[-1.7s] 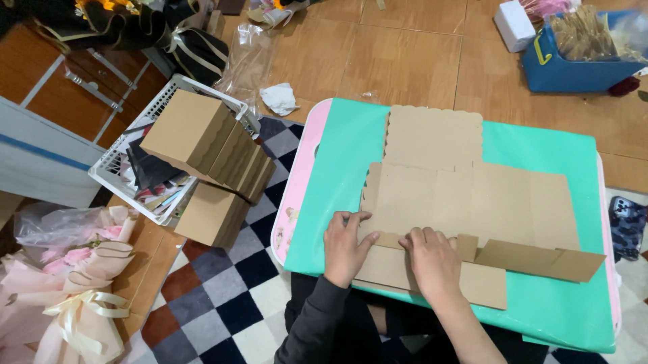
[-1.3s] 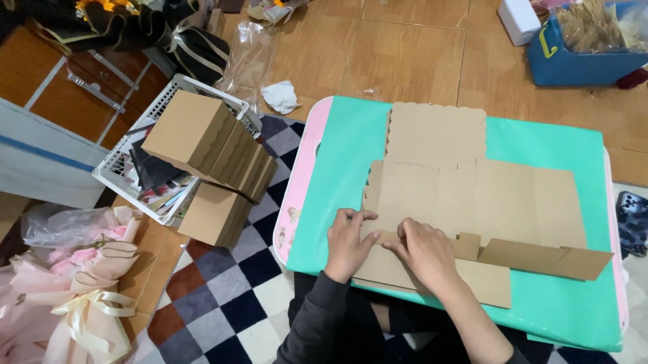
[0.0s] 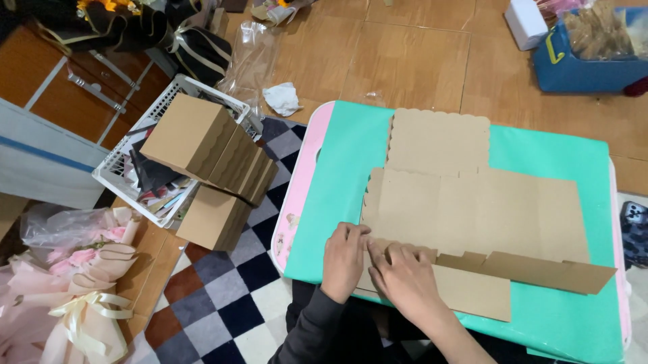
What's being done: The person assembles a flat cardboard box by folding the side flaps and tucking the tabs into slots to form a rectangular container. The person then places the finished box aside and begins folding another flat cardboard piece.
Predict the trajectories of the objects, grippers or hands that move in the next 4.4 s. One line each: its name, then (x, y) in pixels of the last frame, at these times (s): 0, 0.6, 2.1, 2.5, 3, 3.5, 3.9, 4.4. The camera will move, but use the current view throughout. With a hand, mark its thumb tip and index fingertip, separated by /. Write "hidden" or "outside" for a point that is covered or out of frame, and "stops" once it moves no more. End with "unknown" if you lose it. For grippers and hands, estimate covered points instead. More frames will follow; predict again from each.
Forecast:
flat brown cardboard box blank with folding flaps: (480, 220) (481, 209) (458, 214) (456, 214) (449, 213) (451, 214) (448, 219) (447, 219)
left hand: (364, 238)/(365, 230) (383, 243)/(372, 223) (461, 287)/(450, 234) (461, 267)/(447, 228) (456, 268)/(441, 232) (458, 267)/(441, 231) (462, 279)/(443, 240) (465, 280)/(445, 242)
right hand: (376, 264)/(372, 240) (425, 286)/(412, 265) (485, 298)/(479, 276) (455, 309)/(464, 279) (481, 274)/(489, 284) (484, 304)/(493, 318) (499, 276)/(518, 267) (481, 278)/(483, 255)

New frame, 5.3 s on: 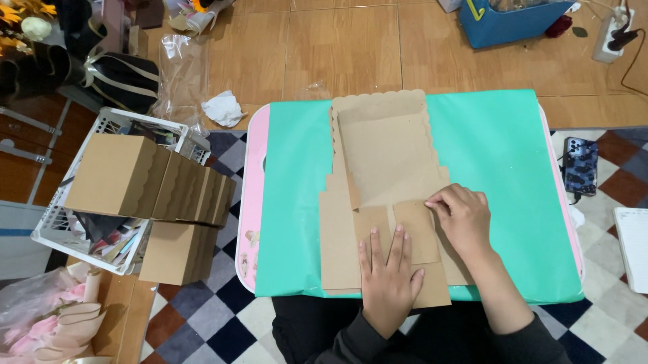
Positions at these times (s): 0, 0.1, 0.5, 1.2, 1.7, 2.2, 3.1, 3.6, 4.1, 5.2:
flat brown cardboard box blank with folding flaps: (391, 205) (391, 206) (392, 204) (390, 211) (395, 228) (405, 223) (404, 245) (404, 243) (402, 242) (406, 268)
left hand: (423, 266)/(409, 234) (423, 267)/(408, 234) (423, 266)/(408, 233) (423, 275)/(406, 240) (447, 310)/(407, 259) (394, 278)/(369, 215) (438, 262)/(412, 211) (425, 260)/(417, 227) (425, 257)/(416, 223) (433, 280)/(424, 241)
right hand: (429, 199)/(435, 206) (429, 199)/(436, 206) (432, 210)/(439, 220) (440, 258)/(448, 267) (438, 217)/(463, 196) (437, 224)/(463, 205) (423, 234)/(437, 207) (432, 199)/(438, 194) (431, 212)/(440, 212) (422, 195)/(442, 181)

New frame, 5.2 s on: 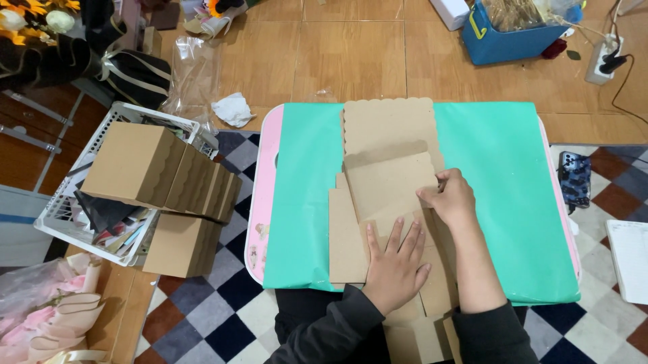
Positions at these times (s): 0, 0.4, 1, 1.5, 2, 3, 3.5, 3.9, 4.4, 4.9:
flat brown cardboard box blank with folding flaps: (404, 257) (401, 256) (400, 253) (397, 249) (397, 249) (401, 240) (400, 245) (399, 244) (389, 225) (384, 219)
left hand: (430, 266)/(422, 230) (424, 250)/(414, 230) (432, 223)/(416, 193) (428, 219)/(413, 190) (430, 222)/(415, 192) (428, 202)/(406, 168) (427, 203)/(407, 174) (425, 202)/(406, 171) (424, 159)/(409, 125) (360, 228)/(350, 204)
right hand: (421, 191)/(439, 180) (404, 193)/(412, 181) (421, 165)/(425, 158) (411, 164)/(418, 163) (425, 205)/(434, 205) (411, 158)/(411, 171) (410, 162)/(418, 160) (413, 168)/(420, 168) (425, 190)/(436, 172) (415, 190)/(409, 181)

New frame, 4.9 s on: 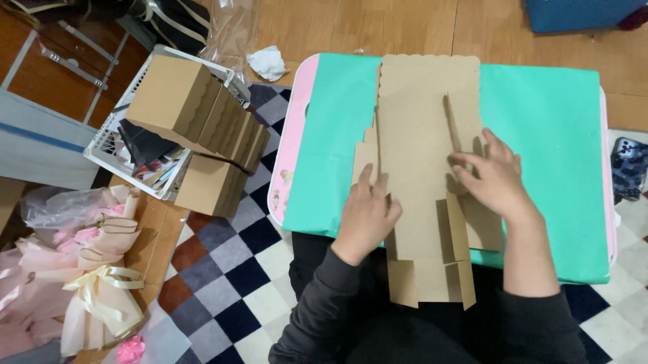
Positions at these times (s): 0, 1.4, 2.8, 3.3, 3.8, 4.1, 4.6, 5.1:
flat brown cardboard box blank with folding flaps: (418, 194) (434, 206) (431, 202) (474, 202) (469, 201) (440, 199) (439, 199) (445, 197)
left hand: (393, 200)/(385, 174) (380, 275)/(369, 227) (389, 273)/(384, 280) (457, 285)/(446, 295) (441, 276)/(421, 292) (426, 274)/(409, 294) (434, 279)/(413, 296) (441, 281)/(421, 297)
right hand: (457, 168)/(451, 158) (512, 296)/(536, 276) (404, 276)/(409, 281) (481, 294)/(474, 276) (448, 290)/(449, 285) (429, 288)/(447, 296) (449, 285)/(453, 302) (450, 289)/(444, 292)

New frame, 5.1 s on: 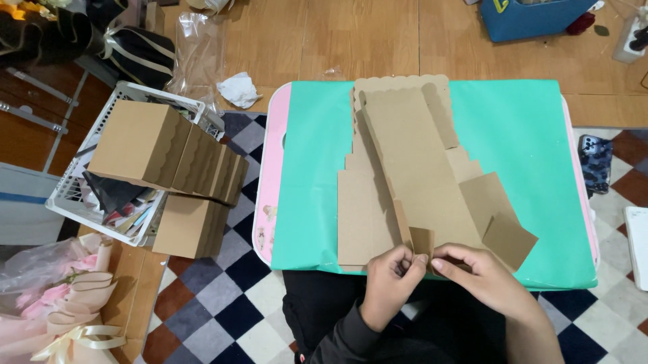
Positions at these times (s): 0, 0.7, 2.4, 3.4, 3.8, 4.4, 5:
flat brown cardboard box blank with folding flaps: (419, 177) (419, 179) (424, 184) (421, 186) (420, 184) (406, 180) (396, 177)
left hand: (424, 256)/(407, 275) (404, 257)/(389, 277) (411, 266)/(402, 274) (390, 247)/(376, 222) (381, 248)/(372, 206) (386, 234)/(352, 192) (440, 256)/(429, 226)
right hand: (434, 263)/(429, 268) (414, 266)/(419, 274) (414, 264)/(422, 266) (403, 260)/(409, 265) (396, 250)/(394, 256) (523, 207)/(518, 214) (471, 237)/(476, 242)

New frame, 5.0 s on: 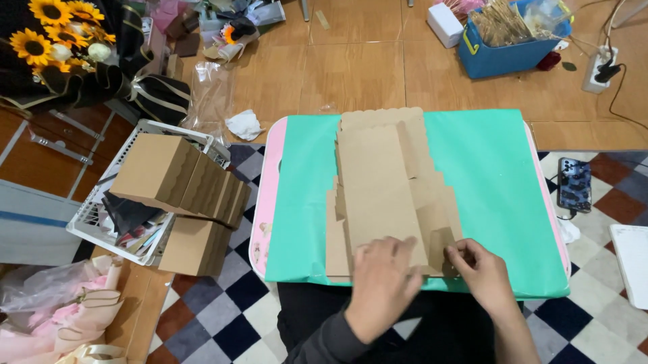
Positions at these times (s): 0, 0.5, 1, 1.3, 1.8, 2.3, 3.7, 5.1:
flat brown cardboard box blank with folding flaps: (379, 198) (384, 195) (386, 192) (387, 192) (386, 192) (368, 205) (385, 217) (390, 213)
left hand: (416, 266)/(405, 239) (409, 271)/(403, 255) (407, 271)/(396, 269) (406, 276)/(400, 253) (408, 274)/(403, 245) (408, 272)/(416, 264) (433, 287)/(428, 291) (436, 283)/(430, 284)
right hand: (449, 251)/(454, 256) (424, 262)/(424, 271) (407, 260)/(417, 277) (408, 260)/(420, 278) (412, 258)/(420, 273) (419, 264)/(422, 273) (432, 289)/(441, 289) (440, 284)/(454, 274)

